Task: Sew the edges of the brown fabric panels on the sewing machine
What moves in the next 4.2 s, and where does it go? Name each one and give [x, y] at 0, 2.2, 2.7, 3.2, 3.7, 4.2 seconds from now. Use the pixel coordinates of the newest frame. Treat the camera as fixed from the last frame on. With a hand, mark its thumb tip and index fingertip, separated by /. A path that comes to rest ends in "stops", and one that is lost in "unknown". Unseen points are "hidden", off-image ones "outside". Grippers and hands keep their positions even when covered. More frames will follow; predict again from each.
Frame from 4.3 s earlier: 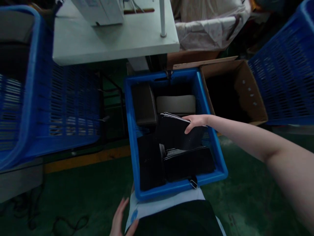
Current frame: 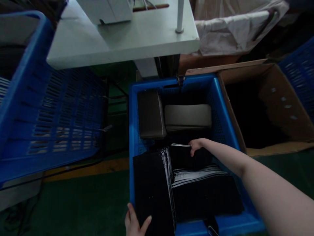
stack of black white-edged panels: [190, 156] [209, 208] [209, 208] [209, 208] hidden hidden
stack of black white-edged panels: hidden [189, 157] [192, 158] [197, 157] outside [219, 219]
left hand: [144, 212]/[126, 206] [148, 213]/[128, 205] [147, 219]/[126, 208] [151, 213]/[129, 203] [148, 210]/[140, 200] [150, 212]/[133, 199]
right hand: [189, 152]/[189, 151] [187, 153]/[187, 150] [184, 153]/[185, 151] [191, 155]/[191, 150] outside/[218, 219] [203, 202]/[199, 191]

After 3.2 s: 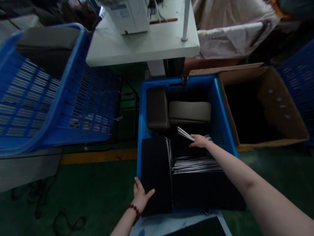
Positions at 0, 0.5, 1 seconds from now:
stack of black white-edged panels: [194, 146] [220, 205] [208, 193]
left hand: [152, 187]/[135, 178] [150, 184]/[143, 176] [152, 183]/[139, 172]
right hand: [189, 143]/[190, 140] [219, 207]/[205, 184] [196, 179]/[194, 172]

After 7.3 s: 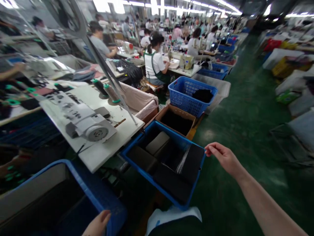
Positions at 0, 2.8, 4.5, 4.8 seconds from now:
thick stack of black white-edged panels: hidden [175, 161] [170, 180] [171, 201]
left hand: [114, 214]/[114, 213] [175, 158]/[175, 159] [154, 177]/[162, 173] [160, 191]/[169, 188]

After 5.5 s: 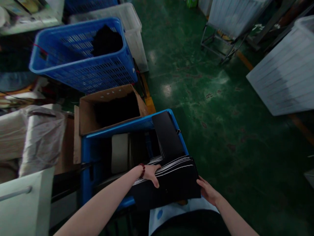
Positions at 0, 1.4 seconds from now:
left hand: [156, 186]/[163, 169] [147, 182]/[147, 180]

